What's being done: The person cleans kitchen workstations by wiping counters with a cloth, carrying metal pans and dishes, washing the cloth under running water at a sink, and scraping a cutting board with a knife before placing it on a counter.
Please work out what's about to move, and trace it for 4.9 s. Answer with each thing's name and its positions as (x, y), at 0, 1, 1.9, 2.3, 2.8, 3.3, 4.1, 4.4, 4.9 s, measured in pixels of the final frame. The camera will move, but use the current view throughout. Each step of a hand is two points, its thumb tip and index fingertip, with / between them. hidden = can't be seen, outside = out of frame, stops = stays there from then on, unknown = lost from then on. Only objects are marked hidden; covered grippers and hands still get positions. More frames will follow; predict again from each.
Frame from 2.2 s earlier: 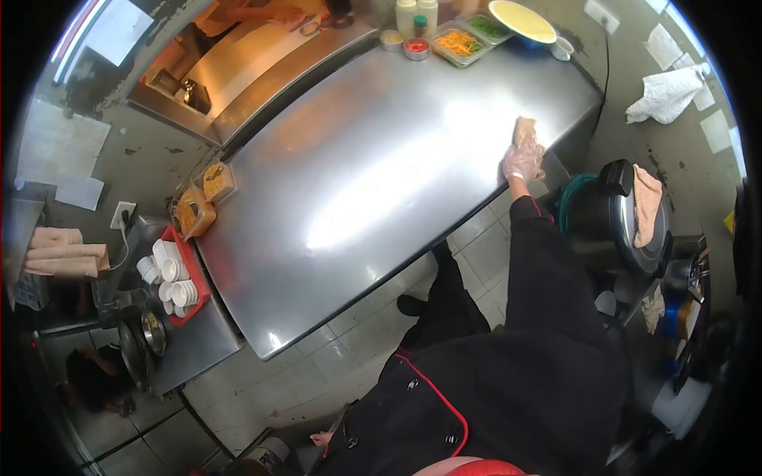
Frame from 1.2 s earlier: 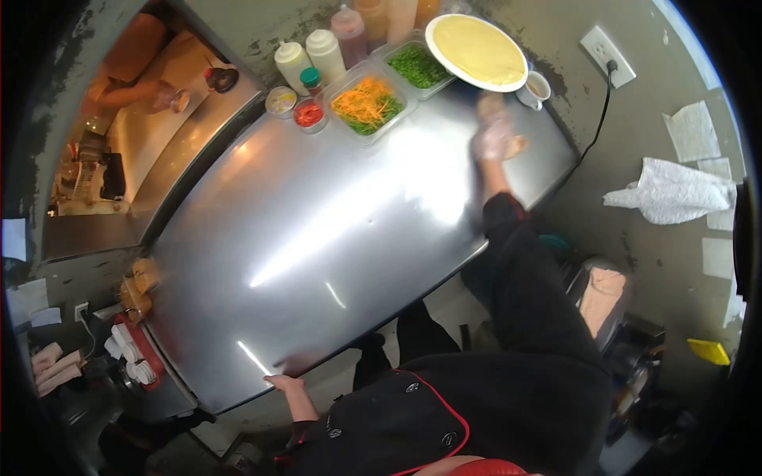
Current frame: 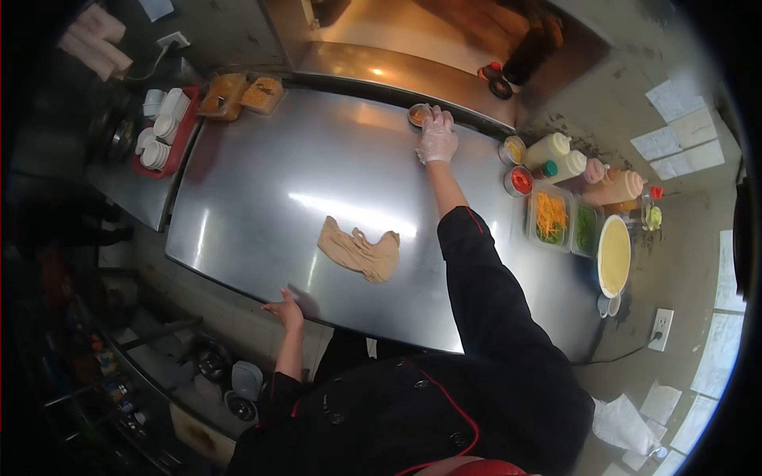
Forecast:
beige wiping cloth: (360, 251) (342, 166) (184, 258) (132, 202) (140, 190) stops
small metal sauce cup: (419, 115) (248, 356) (164, 337) (122, 306) (77, 243) hidden hidden hidden (49, 234)
right hand: (423, 131)/(429, 115) (344, 190)/(336, 176) (174, 270)/(164, 275) (113, 215)/(107, 214) (78, 248)/(76, 240) (71, 223)/(72, 217) (54, 238)/(58, 237) (52, 230)/(57, 228) (47, 215)/(47, 216)

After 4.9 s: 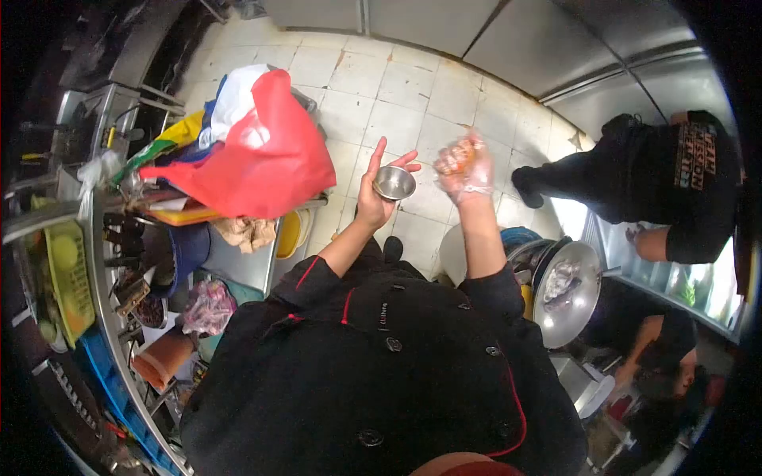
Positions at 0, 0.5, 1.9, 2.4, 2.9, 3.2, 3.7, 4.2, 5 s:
small metal sauce cup: (394, 183) (385, 164) (491, 385) (553, 454) hidden hidden hidden hidden hidden
small white ramekin: (462, 470) (462, 470) (462, 470) (462, 470) (462, 470) (462, 470) (462, 470) (462, 470) outside
left hand: (373, 164)/(387, 142) (377, 137)/(401, 142) (499, 353)/(489, 362) (504, 278)/(500, 285) (481, 259)/(474, 260) (461, 290)/(453, 286) (447, 306)/(443, 304) (410, 334)/(413, 328) (424, 399)/(423, 393)
right hand: (474, 131)/(472, 154) outside (481, 392)/(484, 389) (546, 458)/(545, 456) (565, 458)/(564, 458) (470, 464)/(462, 465) (425, 475)/outside (456, 474)/(458, 474) outside

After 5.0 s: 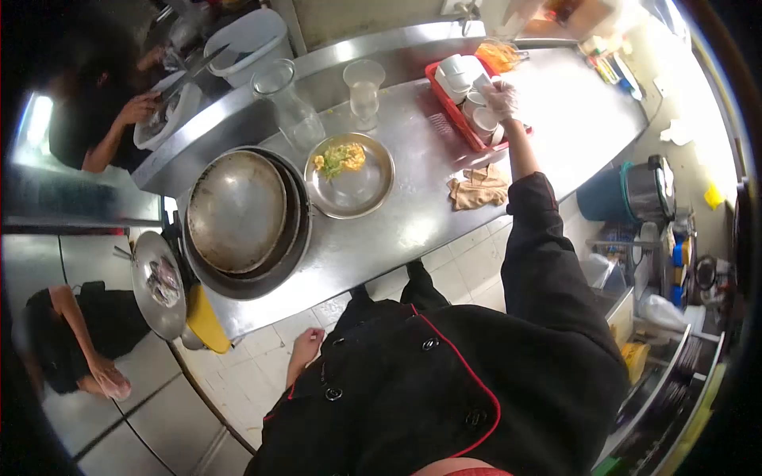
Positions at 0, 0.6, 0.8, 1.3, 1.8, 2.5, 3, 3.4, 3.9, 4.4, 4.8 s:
beige wiping cloth: (479, 188) (474, 187) (465, 186) (461, 165) (420, 201) stops
clear drinking glass: (364, 92) (361, 87) (357, 86) (357, 158) (316, 284) (316, 273) stops
round metal plate: (349, 175) (349, 175) (349, 175) (349, 175) (347, 174) (377, 165) (219, 245) (230, 412) (226, 415) outside outside
left hand: (322, 334)/(321, 333) (389, 101)/(351, 87) (387, 87)/(358, 80) (403, 149)/(369, 132) (336, 268)/(308, 271) (276, 338)/(262, 327) (305, 380)/(301, 371) (337, 429)/(334, 425) (331, 467)/(329, 463) (309, 462)/(312, 457) (304, 460)/(306, 457)
right hand: (487, 89)/(487, 92) (489, 190)/(479, 179) (483, 191)/(477, 187) (455, 186)/(460, 166) (385, 172)/(392, 163) (427, 162)/(421, 145) (280, 229)/(255, 197) (248, 409)/(238, 399) (217, 410)/(217, 405) outside outside

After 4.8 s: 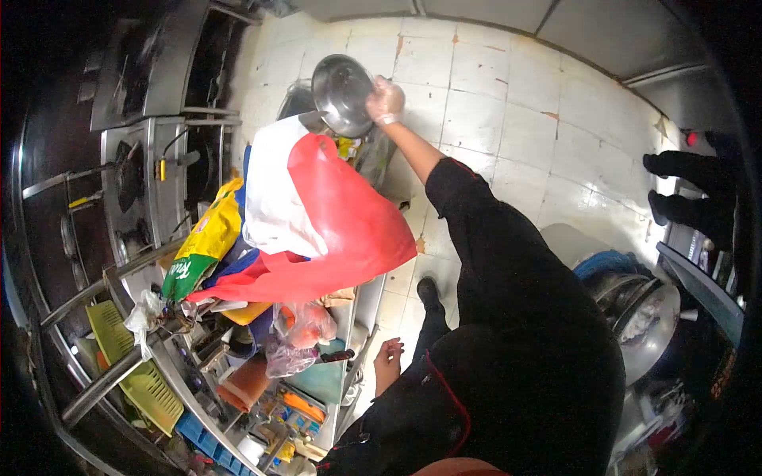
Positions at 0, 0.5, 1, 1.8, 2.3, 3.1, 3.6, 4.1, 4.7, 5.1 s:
round metal plate: (344, 95) (571, 344) outside hidden hidden hidden hidden hidden hidden hidden
stack of worn metal pans: (569, 445) (569, 445) (569, 445) (569, 445) (569, 445) (565, 439) (560, 436) (553, 426) (513, 435) (432, 470)
left hand: (397, 345)/(397, 340) (426, 317)/(428, 310) (439, 283)/(437, 283) (466, 347)/(459, 342) (509, 370)/(499, 365) (572, 425)/(579, 415) (556, 421)/(564, 413) (526, 409)/(529, 407) (509, 397)/(514, 392) (453, 450)/(453, 448)
right hand: (373, 94)/(376, 92) (576, 300)/(580, 298) outside (633, 457)/(629, 458) outside (481, 466)/(483, 467) (492, 472)/outside (525, 468)/(521, 472) (480, 451)/(483, 432) (401, 472)/(408, 462)

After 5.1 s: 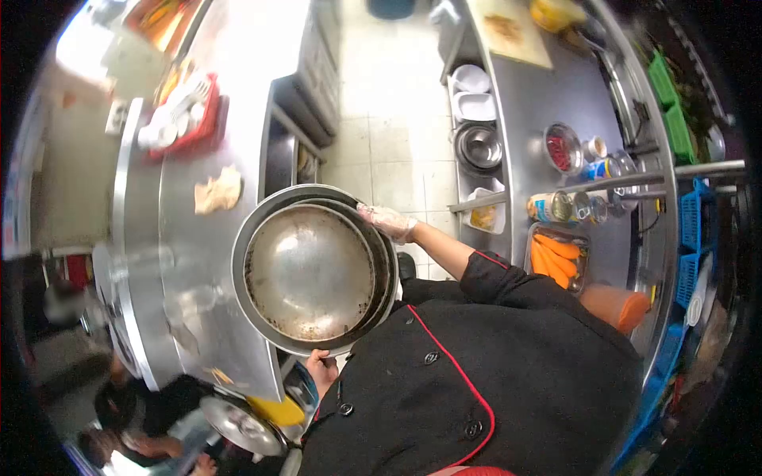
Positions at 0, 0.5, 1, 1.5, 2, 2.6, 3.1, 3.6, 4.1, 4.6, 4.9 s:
stack of worn metal pans: (313, 270) (334, 101) (361, 8) outside outside outside outside (578, 16) (579, 56) hidden hidden
left hand: (326, 354)/(324, 346) (287, 166)/(282, 152) (312, 26)/(313, 22) outside outside outside outside outside outside outside outside
right hand: (358, 209)/(354, 210) (406, 77)/(402, 75) (415, 8)/(413, 6) outside outside outside outside (558, 14)/(559, 14) (569, 47)/(569, 47) (594, 74)/(593, 76) (575, 55)/(574, 60)

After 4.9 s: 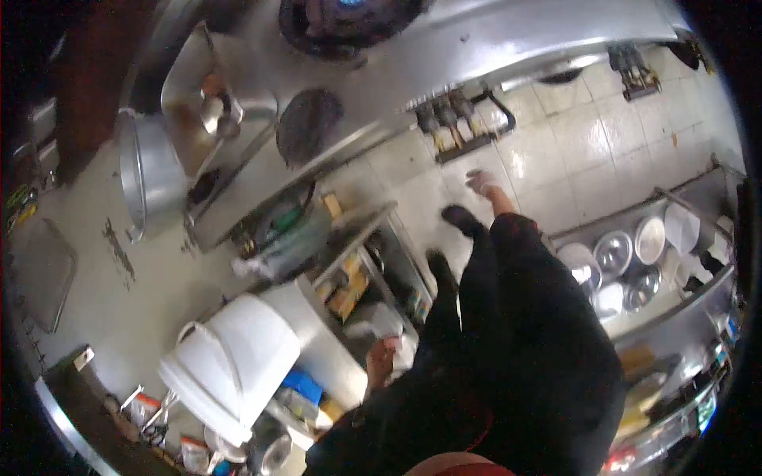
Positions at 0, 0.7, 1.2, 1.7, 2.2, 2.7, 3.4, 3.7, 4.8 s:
shiny round metal plate: (633, 395) (633, 395) (633, 395) (635, 398) (696, 389) (674, 379) (724, 242) (728, 202) (726, 212)
rectangular metal tray: hidden (657, 401) (657, 401) (657, 401) (657, 401) (637, 398) (654, 386) stops
left hand: (381, 343)/(385, 337) (483, 255)/(489, 246) (595, 336)/(586, 328) (651, 374)/(647, 360) (714, 350)/(707, 344) (685, 348)/(674, 344) (715, 207)/(707, 205) (713, 183)/(713, 163) (720, 197)/(720, 188)
right hand: (465, 183)/(468, 175) (581, 217)/(579, 212) (489, 341)/(490, 335) (469, 382)/(471, 377) (581, 419)/(576, 411) (617, 401)/(604, 392) (641, 414)/(636, 410) unknown

